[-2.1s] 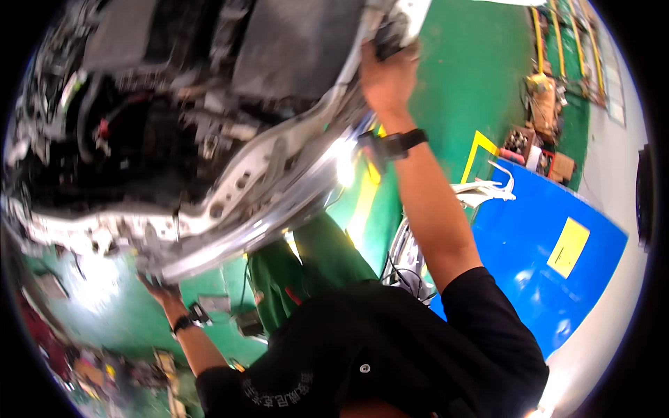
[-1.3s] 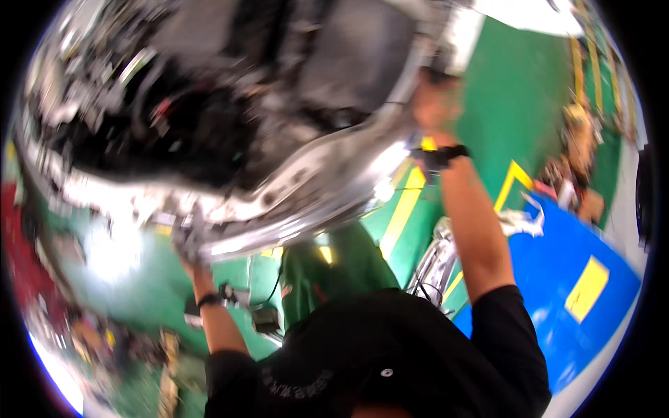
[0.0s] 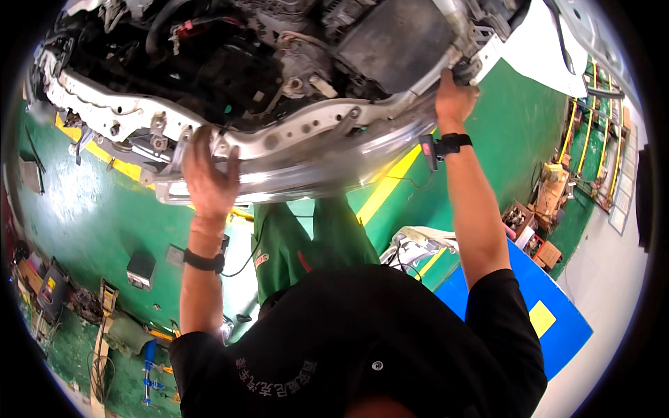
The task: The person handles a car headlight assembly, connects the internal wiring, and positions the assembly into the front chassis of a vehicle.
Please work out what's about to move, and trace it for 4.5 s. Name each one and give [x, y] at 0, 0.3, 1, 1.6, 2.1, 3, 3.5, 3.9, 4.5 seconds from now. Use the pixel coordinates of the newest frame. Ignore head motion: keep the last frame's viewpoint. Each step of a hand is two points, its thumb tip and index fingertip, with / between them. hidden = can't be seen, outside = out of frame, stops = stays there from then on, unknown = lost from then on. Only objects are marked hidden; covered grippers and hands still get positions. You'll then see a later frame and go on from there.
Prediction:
car headlight assembly: [329, 165] [352, 158] [378, 153] [374, 150] [358, 161] [351, 164] [355, 155] [346, 160] [346, 168]
small metal bolt: hidden hidden hidden hidden hidden hidden hidden outside [357, 111]
left hand: [234, 147]/[208, 124] [321, 140]/[293, 108] [326, 120]/[292, 97] [326, 113]/[288, 92] [318, 101]/[287, 102] [321, 116]/[302, 112] [316, 116]/[306, 112] [318, 111]/[307, 109] [322, 104]/[309, 106]
right hand: [443, 68]/[469, 91] [432, 64]/[466, 79] [443, 63]/[465, 75] [438, 65]/[466, 67] [443, 68]/[461, 67] outside outside outside [358, 117]/[359, 104]

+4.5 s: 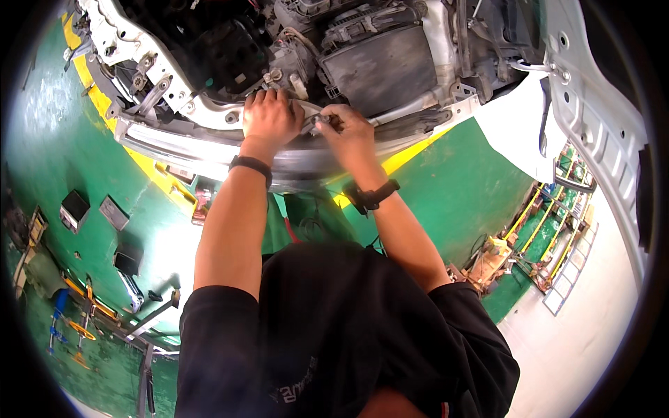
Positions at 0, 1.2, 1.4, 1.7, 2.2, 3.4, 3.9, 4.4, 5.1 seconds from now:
right hand: [321, 124]/[326, 113] [314, 120]/[325, 118] [313, 119]/[326, 116] [317, 119]/[325, 117] [320, 115]/[325, 115] [314, 114]/[327, 119] [314, 110]/[326, 115] [313, 111]/[327, 119] [317, 122]/[326, 118]

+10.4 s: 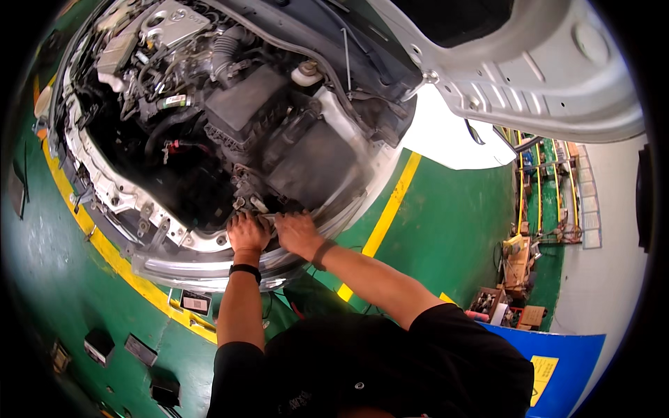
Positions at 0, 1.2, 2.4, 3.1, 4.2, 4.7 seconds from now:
small metal bolt: [275, 218] [275, 232] stops
small metal bolt: hidden hidden hidden [318, 27] [252, 156] [180, 224]
left hand: [260, 217]/[250, 216] [255, 232]/[247, 230] [257, 233]/[248, 232] [257, 232]/[249, 232] [259, 219]/[249, 217] [182, 283]/[171, 287]
right hand: [280, 226]/[280, 217] [307, 57]/[307, 55] [306, 49]/[304, 51] [314, 17]/[311, 21] [259, 145]/[247, 150] [179, 228]/[180, 220]

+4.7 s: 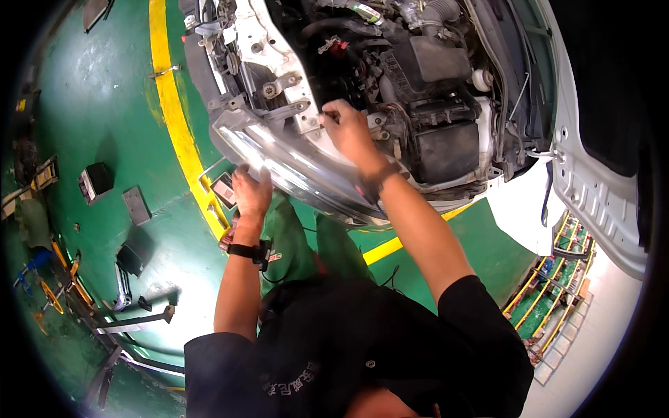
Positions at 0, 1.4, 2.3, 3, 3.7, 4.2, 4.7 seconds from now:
small metal bolt: [325, 115] [305, 106] hidden hidden hidden hidden hidden
left hand: [267, 168]/[249, 165] [189, 304]/[198, 305] [185, 311]/[196, 311] [187, 313]/[197, 313] [187, 315]/[197, 314] [190, 313]/[199, 312] [193, 307]/[200, 307]
right hand: [322, 118]/[327, 112] [300, 106]/[314, 112] [301, 106]/[302, 105] [300, 105]/[312, 104] stops

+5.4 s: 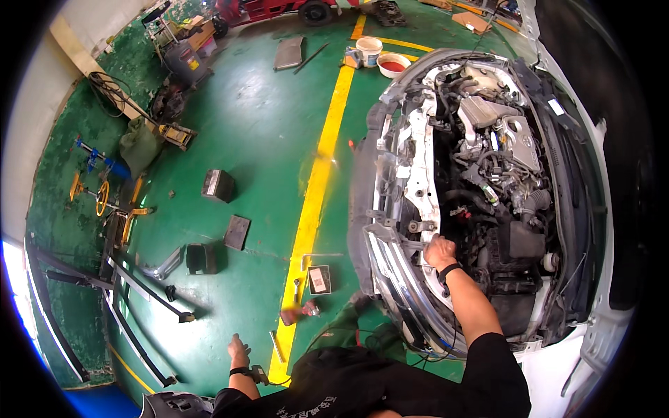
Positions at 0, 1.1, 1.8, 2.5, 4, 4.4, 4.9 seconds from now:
left hand: [236, 334]/[239, 338] [238, 330]/[241, 335] [229, 330]/[233, 338] [263, 287]/[261, 290] [417, 256]/[414, 242] stops

